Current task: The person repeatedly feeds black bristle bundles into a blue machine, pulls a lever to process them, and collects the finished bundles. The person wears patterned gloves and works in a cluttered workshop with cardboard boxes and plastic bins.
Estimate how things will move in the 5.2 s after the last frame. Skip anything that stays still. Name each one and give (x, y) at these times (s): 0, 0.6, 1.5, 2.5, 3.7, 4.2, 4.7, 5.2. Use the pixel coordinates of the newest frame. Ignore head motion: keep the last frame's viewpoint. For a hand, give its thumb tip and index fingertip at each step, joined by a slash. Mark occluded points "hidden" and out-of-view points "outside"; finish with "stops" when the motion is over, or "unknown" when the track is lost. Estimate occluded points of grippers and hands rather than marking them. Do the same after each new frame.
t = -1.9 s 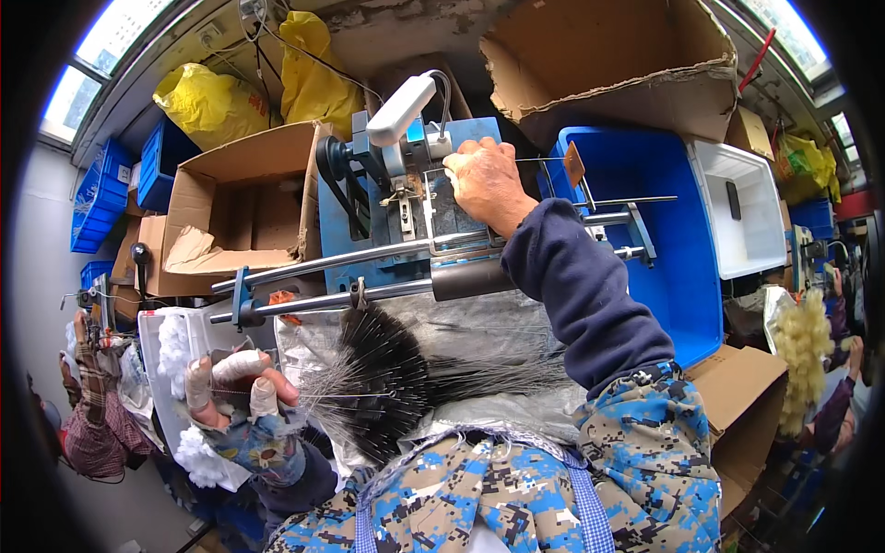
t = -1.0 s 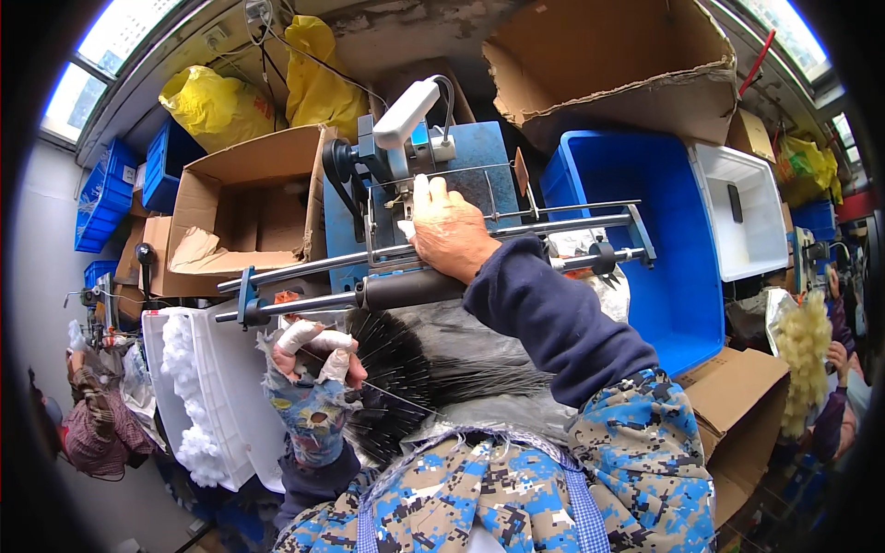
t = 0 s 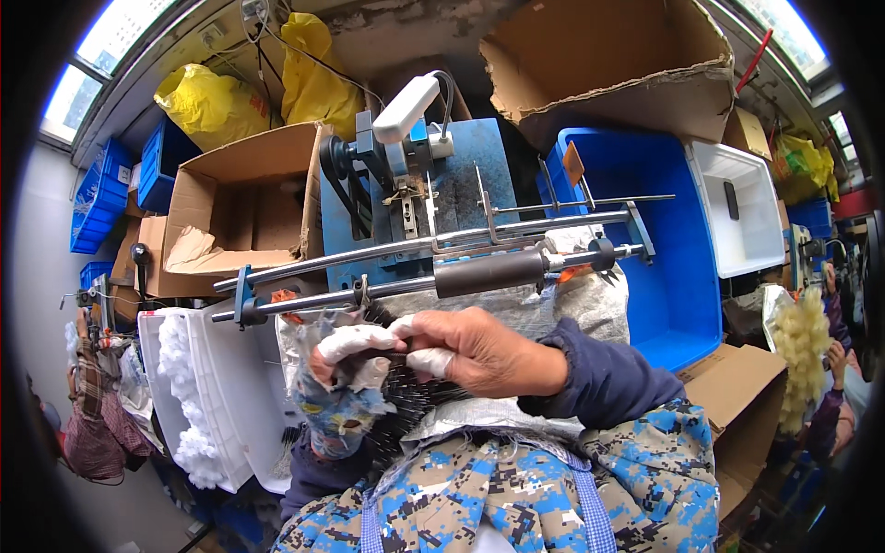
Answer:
sliding metal carriage with grey grip: (489, 272) (489, 272) (489, 272) (458, 280) (479, 277) (479, 277) (479, 277) (470, 277)
thin metal wire with loop end: (412, 351) (522, 164) (523, 159) (479, 164) hidden hidden hidden hidden
thin metal wire with loop end: hidden hidden (389, 387) (382, 391) (527, 169) (516, 165) (523, 158) (493, 162)
left hand: (388, 357)/(380, 341) (349, 353)/(344, 317) (329, 352)/(281, 306) (318, 345)/(274, 303) (362, 359)/(362, 323) (369, 348)/(368, 327) (332, 359)/(328, 338) (306, 367)/(295, 336)
right hand: (415, 370)/(392, 344) (463, 177)/(460, 173) (455, 179)/(455, 167) (445, 220)/(460, 174) (455, 184)/(450, 177) (456, 179)/(451, 171) (460, 177)/(458, 163) (458, 216)/(474, 172)

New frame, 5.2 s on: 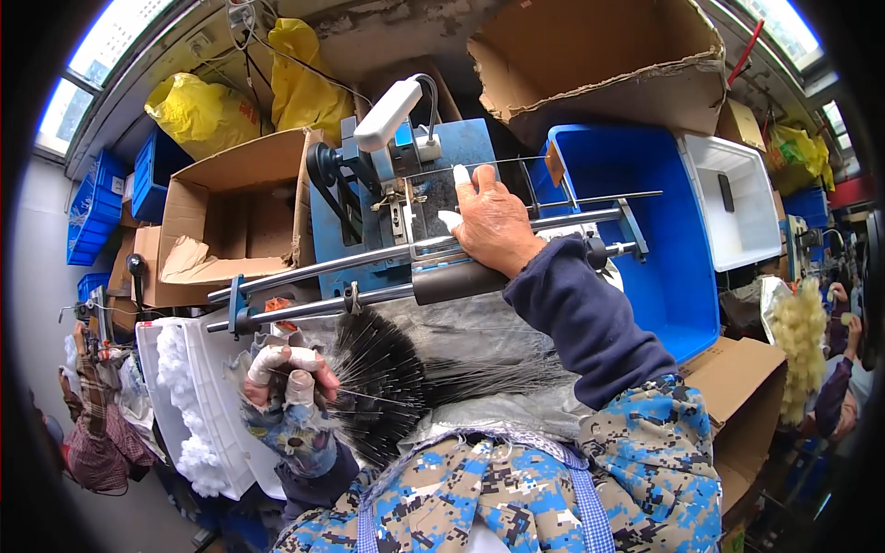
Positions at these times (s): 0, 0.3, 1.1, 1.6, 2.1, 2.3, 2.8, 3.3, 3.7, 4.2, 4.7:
sliding metal carriage with grey grip: (462, 281) (406, 291) (469, 280) (469, 280) (469, 280) (469, 280) (469, 280) (469, 280) (469, 280) (471, 280) (416, 290)
thin metal wire with loop end: (481, 165) (444, 170) hidden hidden hidden hidden hidden hidden hidden hidden hidden
thin metal wire with loop end: (376, 398) (380, 393) (332, 402) (484, 214) (506, 166) (506, 167) (507, 168) (504, 165) (507, 161) (493, 164) (447, 170)
thin metal wire with loop end: hidden hidden hidden hidden hidden hidden (377, 392) (383, 393) (390, 395) (398, 396) (391, 399)
left hand: (299, 376)/(287, 345) (306, 359)/(291, 334) (230, 374)/(220, 344) (357, 355)/(351, 328) (362, 364)/(348, 320) (323, 353)/(284, 317) (312, 360)/(262, 323) (319, 360)/(275, 319) (333, 360)/(298, 319) (348, 356)/(313, 319) (340, 357)/(304, 321)
right hand: (448, 220)/(463, 175) (398, 229)/(418, 182) (531, 255)/(528, 244) (457, 234)/(455, 226) (444, 185)/(442, 179) (447, 183)/(442, 177) (449, 184)/(445, 177) (446, 185)/(438, 180) (444, 183)/(439, 171) (463, 223)/(476, 179) (406, 229)/(424, 181)

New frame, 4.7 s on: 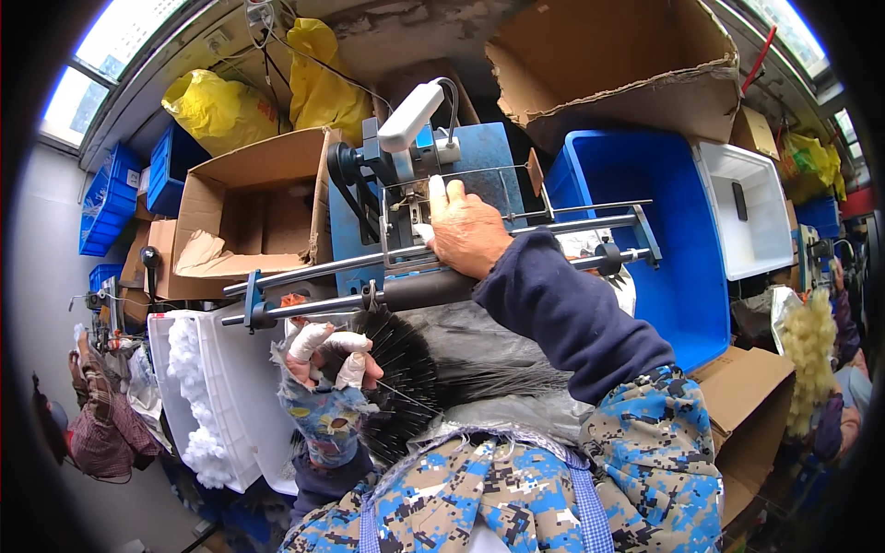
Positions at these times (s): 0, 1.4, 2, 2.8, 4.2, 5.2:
sliding metal carriage with grey grip: (431, 290) (486, 282) (486, 282) (479, 282) (488, 280) (488, 280)
thin metal wire with loop end: (405, 397) (526, 167) (521, 170) (499, 168) hidden hidden
thin metal wire with loop end: hidden hidden hidden (386, 399) (407, 364) (518, 165)
left hand: (356, 354)/(322, 318) (372, 355)/(377, 319) (342, 349)/(330, 327) (324, 352)/(284, 317) (384, 367)/(358, 343) (366, 352)/(374, 317)
right hand: (423, 231)/(441, 184) (469, 186)/(463, 182) (458, 183)/(457, 179) (466, 223)/(481, 181) (422, 371)/(406, 344) (454, 184)/(449, 181)

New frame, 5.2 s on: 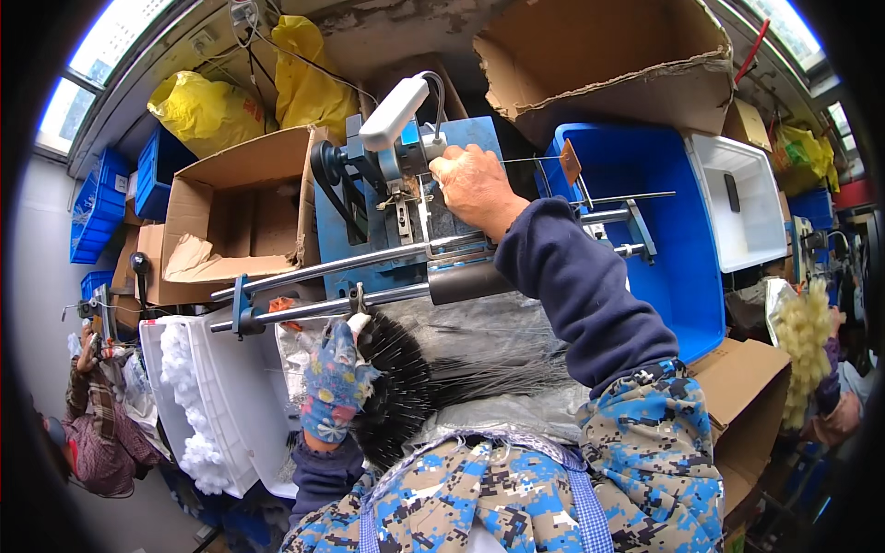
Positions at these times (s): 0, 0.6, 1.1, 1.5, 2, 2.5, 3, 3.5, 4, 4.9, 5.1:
sliding metal carriage with grey grip: (476, 282) (479, 280) (418, 291) (481, 280) (481, 280) (481, 280) (481, 280) (477, 282) (448, 287) (480, 281) (480, 281)
thin metal wire with loop end: (510, 160) (499, 162) (453, 168) (491, 164) hidden hidden hidden hidden hidden hidden hidden
thin metal wire with loop end: hidden (358, 391) (380, 396) (382, 394) (407, 381) (525, 168) (515, 167) (493, 163) (476, 166) (539, 187) hidden
thin metal wire with loop end: hidden hidden hidden hidden hidden hidden hidden (368, 399) (390, 399) (355, 401) (363, 392)
left hand: (357, 353)/(365, 317) (288, 391)/(226, 374) (307, 373)/(257, 345) (305, 358)/(267, 327) (344, 365)/(316, 347) (366, 357)/(373, 322) (304, 362)/(258, 331) (285, 367)/(242, 332) (320, 356)/(285, 318) (270, 371)/(238, 339) (290, 361)/(271, 340)
right hand: (445, 180)/(440, 177) (465, 219)/(480, 174) (412, 227)/(431, 177) (510, 176)/(509, 154) (438, 378)/(420, 339) (456, 184)/(453, 180) (449, 184)/(446, 179) (463, 203)/(475, 167) (431, 220)/(450, 173) (528, 199)/(522, 198) (496, 340)/(478, 304)

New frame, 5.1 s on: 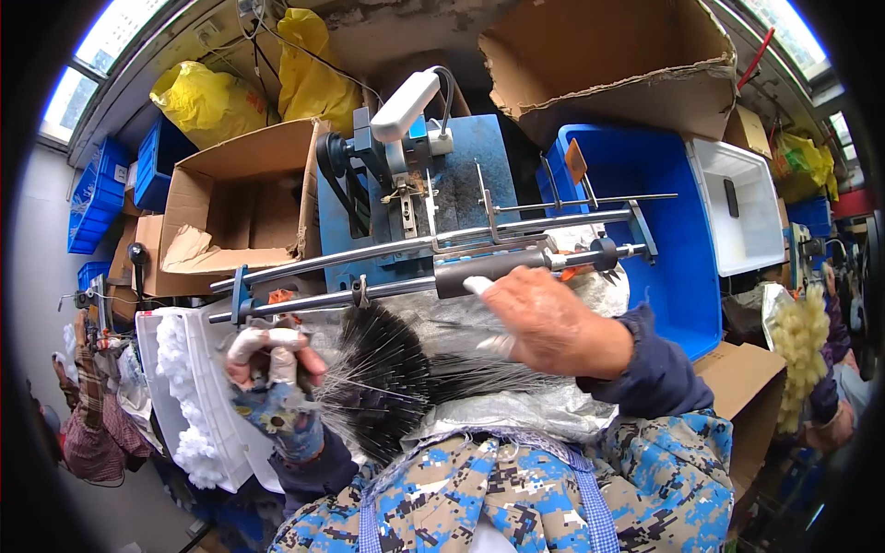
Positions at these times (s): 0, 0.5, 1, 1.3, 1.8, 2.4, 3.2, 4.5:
sliding metal carriage with grey grip: (488, 272) (488, 272) (488, 272) (488, 272) (481, 276) (411, 287) (484, 275) (484, 275)
thin metal wire with loop end: (365, 384) (531, 167) (523, 162) (518, 161) (501, 160) (451, 165) hidden hidden
thin metal wire with loop end: hidden hidden hidden (362, 401) (377, 404) (395, 402) (345, 397) (518, 163)
left hand: (290, 352)/(272, 330) (359, 348)/(357, 312) (329, 349)/(316, 314) (288, 366)/(234, 328) (315, 348)/(275, 311) (343, 352)/(309, 312) (264, 368)/(224, 340) (303, 349)/(280, 321)
right hand: (499, 335)/(482, 297) (462, 182)/(456, 176) (463, 178)/(461, 172) (457, 177)/(453, 172) (469, 210)/(483, 167) (406, 224)/(425, 172) (537, 271)/(532, 255) (458, 178)/(452, 171)

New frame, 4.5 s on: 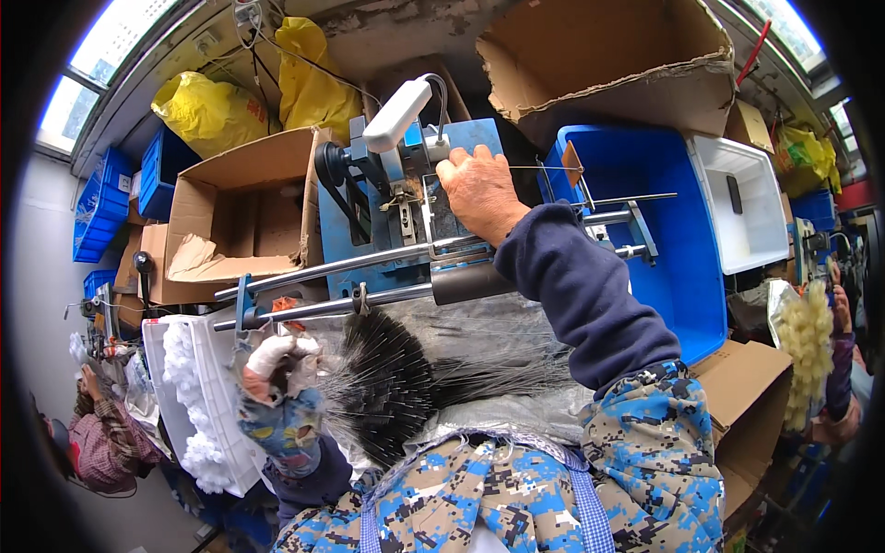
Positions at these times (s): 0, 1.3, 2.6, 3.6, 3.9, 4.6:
sliding metal carriage with grey grip: (478, 282) (437, 289) (476, 283) (476, 283) (480, 282) (407, 292)
thin metal wire with loop end: (516, 167) (466, 168) hidden hidden hidden hidden
thin metal wire with loop end: hidden (385, 406) (525, 171) (511, 164) (504, 164) (450, 171)
left hand: (305, 358)/(281, 331) (332, 350)/(307, 318) (371, 366)/(368, 326) (338, 361)/(334, 347) (269, 405)/(255, 384) (298, 348)/(294, 342)
right hand: (456, 184)/(450, 177) (429, 228)/(445, 180) (455, 182)/(453, 176) (448, 181)/(442, 177) (458, 189)/(465, 162) (402, 231)/(422, 179)

